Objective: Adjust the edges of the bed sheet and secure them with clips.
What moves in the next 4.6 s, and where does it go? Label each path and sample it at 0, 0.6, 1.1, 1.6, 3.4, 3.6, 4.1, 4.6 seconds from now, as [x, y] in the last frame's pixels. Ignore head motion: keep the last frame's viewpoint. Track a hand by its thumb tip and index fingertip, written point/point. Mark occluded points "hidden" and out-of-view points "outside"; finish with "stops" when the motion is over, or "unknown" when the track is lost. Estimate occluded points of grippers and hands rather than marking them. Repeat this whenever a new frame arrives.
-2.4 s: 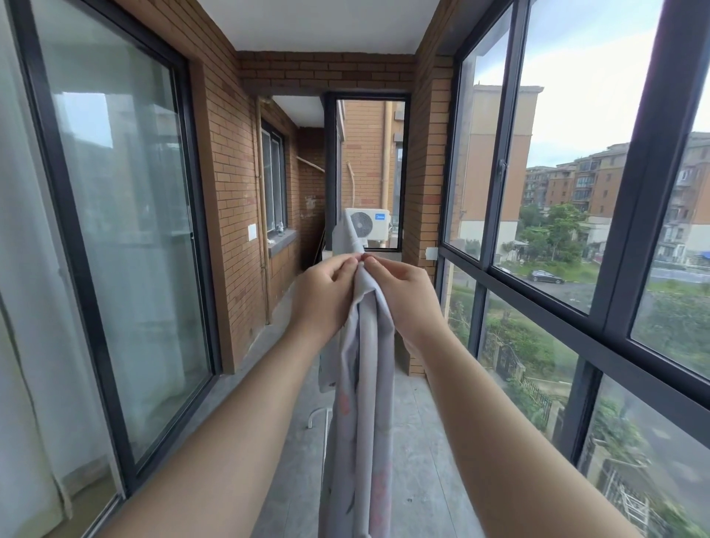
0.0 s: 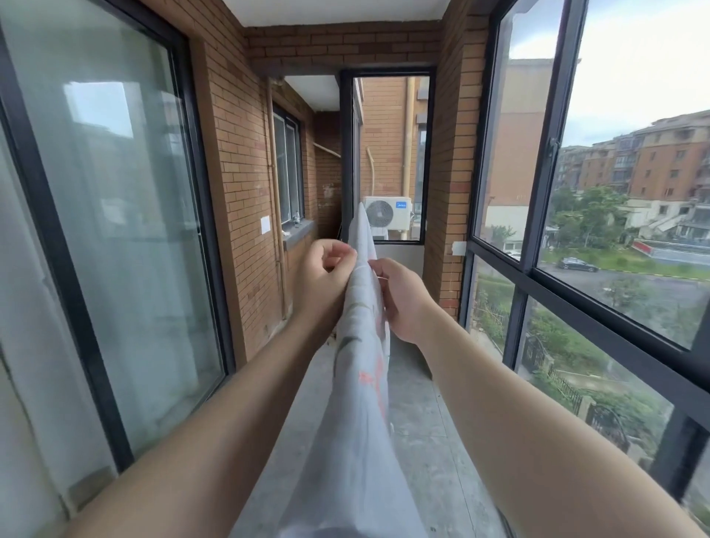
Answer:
floral bed sheet: [359, 355] [366, 291] [369, 296] [369, 291] outside outside outside outside
left hand: [351, 252]/[353, 255] [458, 382]/[372, 454] [466, 400]/[381, 486] [481, 418]/[375, 475] [319, 475]/[368, 524] outside/[362, 523] outside outside
right hand: [363, 265]/[356, 275] [366, 260]/[365, 267] [357, 253]/[364, 263] [361, 258]/[368, 268] outside outside outside outside

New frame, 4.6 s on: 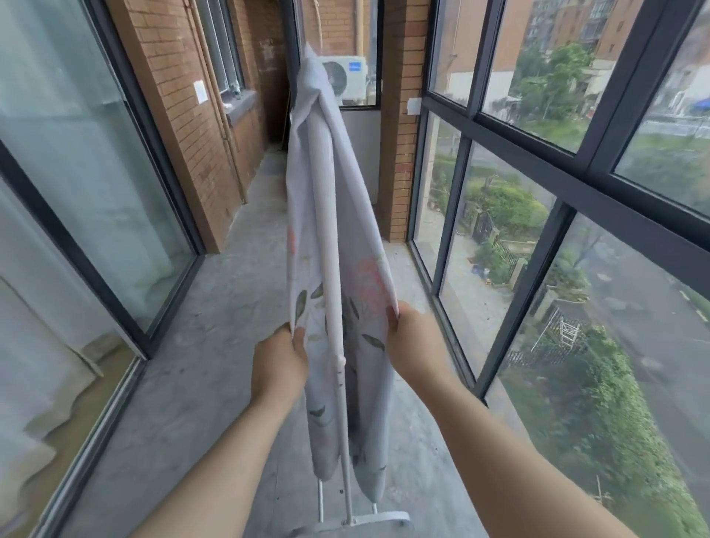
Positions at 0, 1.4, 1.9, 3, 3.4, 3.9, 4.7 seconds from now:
floral bed sheet: [338, 266] [202, 237] stops
left hand: [296, 324]/[300, 345] [455, 250]/[463, 251] [427, 172]/[432, 172] [365, 130]/[367, 128] [350, 123]/[351, 123] [314, 112]/[314, 112] [293, 88]/[297, 84]
right hand: [394, 314]/[390, 329] [493, 247]/[481, 248] [459, 179]/[451, 183] [382, 119]/[381, 126] [359, 114]/[357, 120] [312, 111]/[311, 115] [285, 105]/[286, 104]

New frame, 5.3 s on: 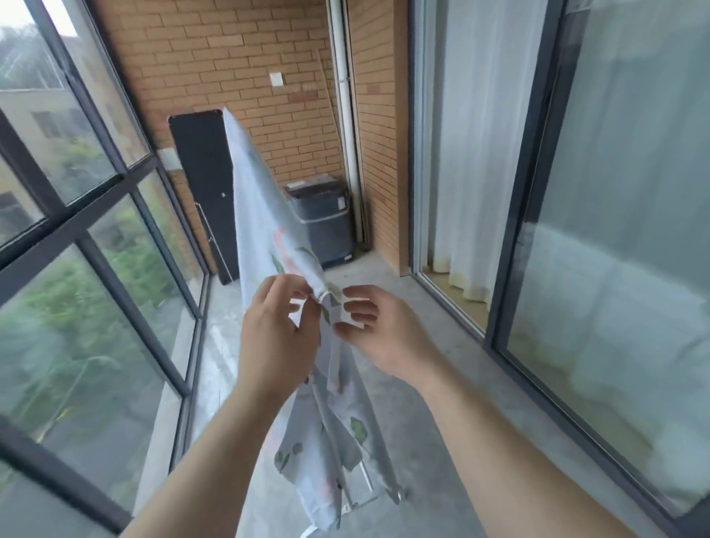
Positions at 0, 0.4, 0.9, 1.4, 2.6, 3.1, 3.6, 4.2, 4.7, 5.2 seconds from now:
floral bed sheet: [316, 344] [293, 328] [289, 309] [275, 280] [259, 201] [260, 201] [251, 194] stops
left hand: [311, 294]/[314, 293] [236, 265]/[242, 268] [214, 246]/[238, 232] [251, 219]/[237, 233] [231, 138]/[241, 138] [221, 118]/[242, 133] [231, 140]/[231, 131] [229, 119]/[235, 124] [233, 116]/[233, 118] [231, 115]/[231, 117]
right hand: [331, 324]/[342, 292] [345, 274]/[334, 276] [318, 235]/[315, 232] [327, 188]/[324, 208] [263, 119]/[253, 117] [248, 119]/[240, 127] [262, 143]/[250, 130] [242, 112]/[245, 121] [244, 116]/[245, 126] [239, 116]/[239, 121]

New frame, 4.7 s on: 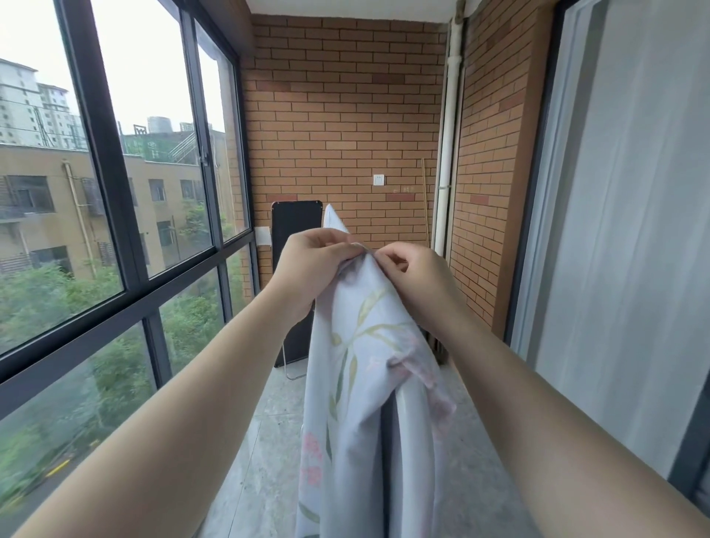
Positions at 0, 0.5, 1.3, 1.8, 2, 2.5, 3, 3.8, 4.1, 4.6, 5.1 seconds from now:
floral bed sheet: [357, 372] [360, 364] [362, 358] [368, 355] [370, 356] [366, 359] [364, 390] outside outside outside outside
left hand: [360, 249]/[359, 251] [356, 244]/[354, 245] [347, 260]/[347, 263] [346, 245]/[355, 249] [347, 252]/[354, 261] [349, 256]/[354, 267] [344, 282]/[336, 273] [366, 395]/[374, 390] [389, 425]/[373, 375] [323, 394]/[321, 375] [349, 378]/[364, 397]
right hand: [377, 252]/[374, 265] [369, 250]/[366, 255] [364, 256]/[361, 268] [372, 225]/[357, 241] [368, 235]/[363, 260] [363, 247]/[351, 264] [365, 272]/[365, 269] [442, 380]/[421, 383] [420, 445]/[420, 414] [523, 397]/[523, 379] [490, 389]/[468, 378]

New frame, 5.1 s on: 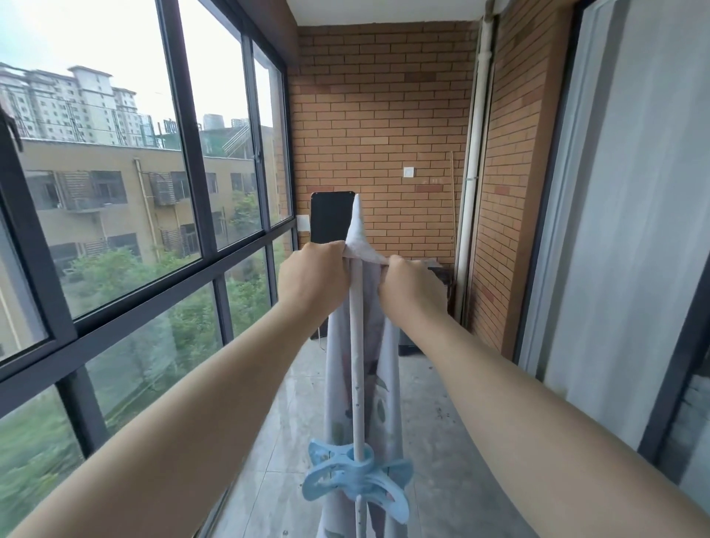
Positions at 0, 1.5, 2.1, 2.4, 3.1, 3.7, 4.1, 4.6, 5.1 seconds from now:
floral bed sheet: [364, 355] [363, 356] [359, 364] [356, 372] [353, 377] [350, 371] [353, 376] [360, 387] [364, 416]
left hand: [330, 257]/[337, 266] [328, 274]/[334, 277] [324, 303]/[320, 329] [313, 322]/[310, 346] [287, 363]/[289, 369] [288, 379]/[292, 393] [298, 410]/[290, 421] [286, 461]/[286, 472] [301, 494]/[304, 495]
right hand: [401, 275]/[395, 273] [392, 274]/[386, 277] [390, 308]/[392, 318] [403, 333]/[404, 338] [421, 369]/[428, 354] [397, 388]/[407, 389] [421, 401]/[426, 412] [432, 450]/[433, 461] [408, 499]/[415, 499]

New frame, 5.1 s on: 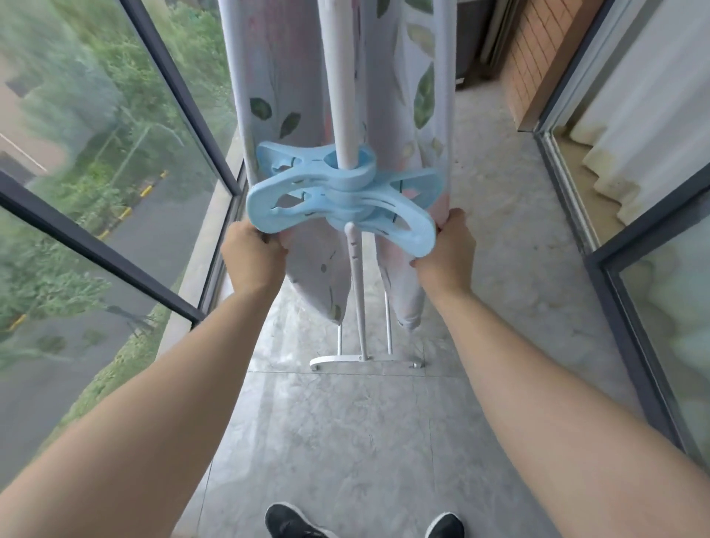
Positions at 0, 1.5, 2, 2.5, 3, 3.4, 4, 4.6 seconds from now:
floral bed sheet: [361, 122] [371, 261] [377, 267] [370, 273] [368, 267] [369, 268] [373, 273] [370, 276]
left hand: [273, 230]/[278, 232] [332, 341]/[336, 334] [349, 329]/[356, 327] [347, 336]/[353, 332] [354, 340]/[355, 336] [353, 340]/[357, 342] stops
right hand: [421, 232]/[431, 231] [385, 336]/[383, 338] [382, 335]/[383, 333] [389, 342]/[385, 337] [382, 337]/[381, 334] [373, 339]/[373, 330] [368, 347]/[365, 342] [363, 345]/[366, 342]

